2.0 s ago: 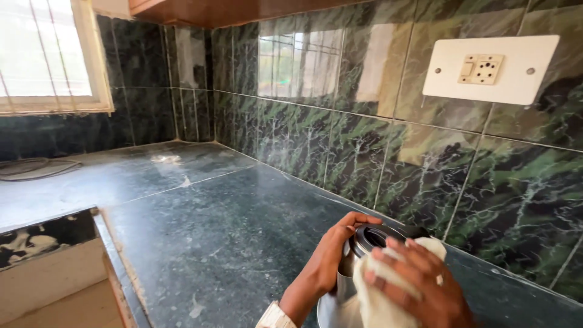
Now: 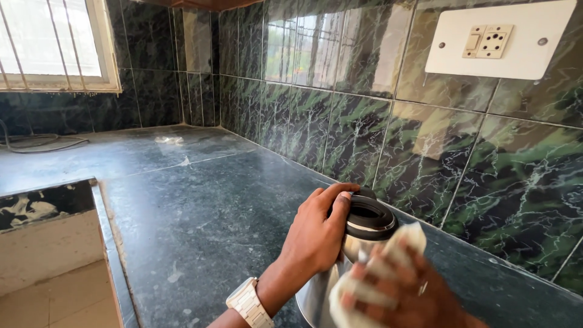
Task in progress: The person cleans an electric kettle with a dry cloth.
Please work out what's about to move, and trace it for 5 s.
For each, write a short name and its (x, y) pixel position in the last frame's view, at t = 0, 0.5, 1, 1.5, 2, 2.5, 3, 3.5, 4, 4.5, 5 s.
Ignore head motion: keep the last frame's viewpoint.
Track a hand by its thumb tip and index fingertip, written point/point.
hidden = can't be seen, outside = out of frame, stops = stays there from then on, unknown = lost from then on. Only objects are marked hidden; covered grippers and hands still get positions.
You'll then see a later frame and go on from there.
stainless steel electric kettle: (353, 255) (338, 222) (321, 187) (308, 242) (320, 260) (335, 241) (328, 245) outside outside outside outside
pale cream cloth: hidden (333, 225) (372, 210) (388, 266) (355, 273) (360, 275) (353, 288) (462, 314) (462, 326) (398, 327) (316, 319)
left hand: (342, 192)/(353, 188) (302, 180)/(316, 165) (328, 174)/(328, 162) (323, 179)/(322, 173) (326, 198)/(320, 192) (332, 198)/(331, 183) (331, 202)/(334, 185) (391, 261)/(432, 262) (378, 252)/(419, 277) (379, 254)/(416, 271) (364, 217)/(387, 238)

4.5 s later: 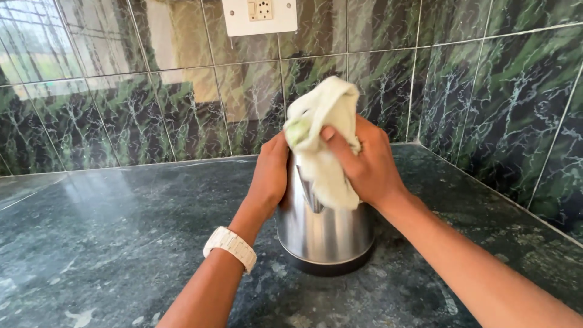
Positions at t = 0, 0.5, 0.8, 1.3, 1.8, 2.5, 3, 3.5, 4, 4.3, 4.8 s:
stainless steel electric kettle: (322, 217) (291, 240) (296, 233) (294, 194) (276, 187) (277, 185) (283, 191) (281, 189) (276, 204) (279, 196) (279, 199)
pale cream cloth: (323, 137) (282, 175) (292, 167) (326, 150) (315, 190) (304, 188) (318, 143) (334, 184) (294, 179) (321, 163) (314, 168)
left hand: (288, 134)/(306, 138) (263, 127)/(280, 138) (268, 128)/(281, 137) (292, 137)/(278, 128) (271, 132)/(260, 124) (262, 126)/(272, 123) (258, 129)/(266, 123) (258, 130)/(265, 124) (253, 130)/(263, 125) (257, 130)/(264, 126) (259, 132)/(267, 127)
right hand: (324, 136)/(318, 134) (285, 198)/(267, 161) (293, 174)/(296, 139) (324, 148)/(326, 144) (301, 169)/(333, 184) (299, 200)/(306, 188) (314, 168)/(326, 143) (332, 171)/(337, 169) (306, 181)/(305, 144) (320, 157)/(325, 142) (315, 165)/(317, 140)

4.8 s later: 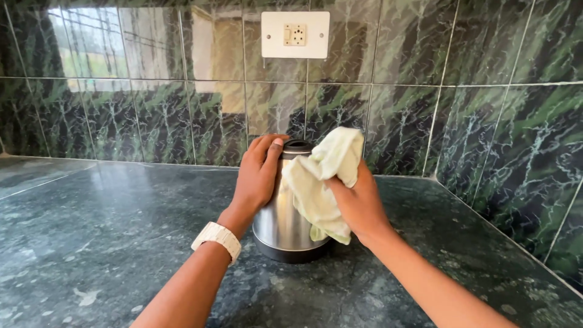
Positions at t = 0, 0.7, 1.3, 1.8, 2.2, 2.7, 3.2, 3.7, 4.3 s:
stainless steel electric kettle: (288, 208) (291, 213) (285, 161) (296, 237) (307, 182) (306, 177) (303, 219) (315, 174) (313, 175)
pale cream cloth: (325, 182) (323, 188) (291, 206) (300, 194) (276, 247) (279, 230) (309, 187) (288, 226) (294, 220)
left hand: (278, 141)/(286, 138) (285, 141)/(285, 141) (267, 134)/(263, 141) (273, 137)/(264, 143) (276, 137)/(266, 160) (276, 137)/(269, 157) (286, 140)/(282, 153) (292, 146)/(295, 143) (296, 145)/(294, 142)
right hand: (327, 180)/(331, 156) (329, 189)/(339, 156) (291, 226)/(276, 182) (302, 203)/(288, 160) (286, 257)/(247, 241) (282, 229)/(271, 211) (324, 190)/(327, 174) (288, 239)/(276, 224) (296, 225)/(295, 215)

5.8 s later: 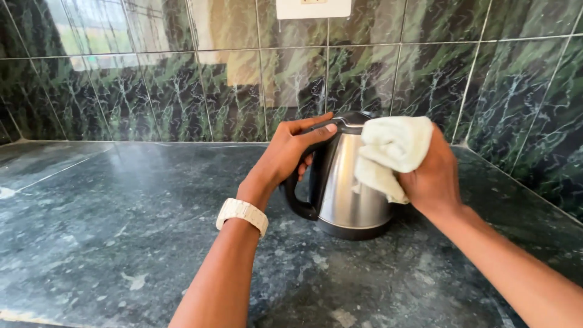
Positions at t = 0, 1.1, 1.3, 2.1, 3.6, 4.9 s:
stainless steel electric kettle: (348, 180) (350, 199) (351, 197) (370, 160) (358, 159) (355, 201)
pale cream cloth: (392, 155) (367, 158) (364, 156) (388, 214) (375, 228) (405, 222)
left hand: (332, 126)/(329, 117) (332, 118)/(331, 132) (335, 124)/(335, 120) (334, 144)/(322, 177) (316, 189)/(325, 188) (317, 187)/(326, 179)
right hand: (385, 157)/(388, 137) (357, 167)/(381, 116) (362, 163)/(382, 115) (392, 270)/(350, 221) (369, 274)/(341, 231) (399, 250)/(409, 183)

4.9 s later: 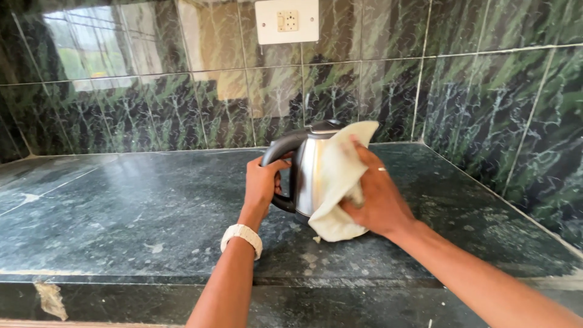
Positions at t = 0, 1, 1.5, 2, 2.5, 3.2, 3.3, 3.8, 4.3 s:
stainless steel electric kettle: (312, 173) (321, 169) (318, 179) (304, 156) (331, 149) (321, 177) (321, 177) (319, 169) (312, 168)
pale cream cloth: (340, 180) (326, 208) (359, 181) (330, 171) (316, 193) (361, 184) (367, 186) (347, 207) (341, 187)
left hand: (286, 164)/(292, 160) (287, 164)/(286, 162) (285, 165)/(290, 158) (290, 166)/(294, 166) (286, 163)/(288, 172) (287, 166)/(289, 168) (285, 165)/(288, 166) (283, 165)/(287, 160) (278, 163)/(283, 157)
right hand: (337, 198)/(342, 156) (335, 216)/(326, 186) (360, 184)/(358, 162) (331, 212)/(312, 167) (313, 233)/(299, 199) (357, 182)/(367, 187) (370, 185)/(377, 193) (339, 203)/(371, 205) (345, 190)/(351, 175)

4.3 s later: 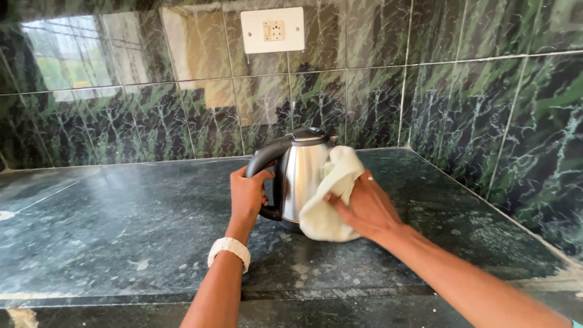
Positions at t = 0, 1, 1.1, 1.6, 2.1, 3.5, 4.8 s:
stainless steel electric kettle: (303, 178) (247, 147) (281, 138) (280, 157) (292, 136) hidden (85, 187)
pale cream cloth: (332, 196) (283, 89) (281, 93) (276, 115) (271, 98) (203, 85) (32, 153)
left hand: (269, 173)/(274, 167) (266, 138)/(247, 125) (280, 133)/(268, 120) (281, 155)/(260, 155) (289, 125)/(258, 128) (209, 137)/(192, 137) (49, 180)/(25, 186)
right hand: (336, 198)/(342, 184) (292, 87)/(301, 68) (278, 83)/(286, 69) (268, 111)/(281, 92) (263, 94)/(271, 81) (201, 95)/(190, 72) (17, 148)/(33, 141)

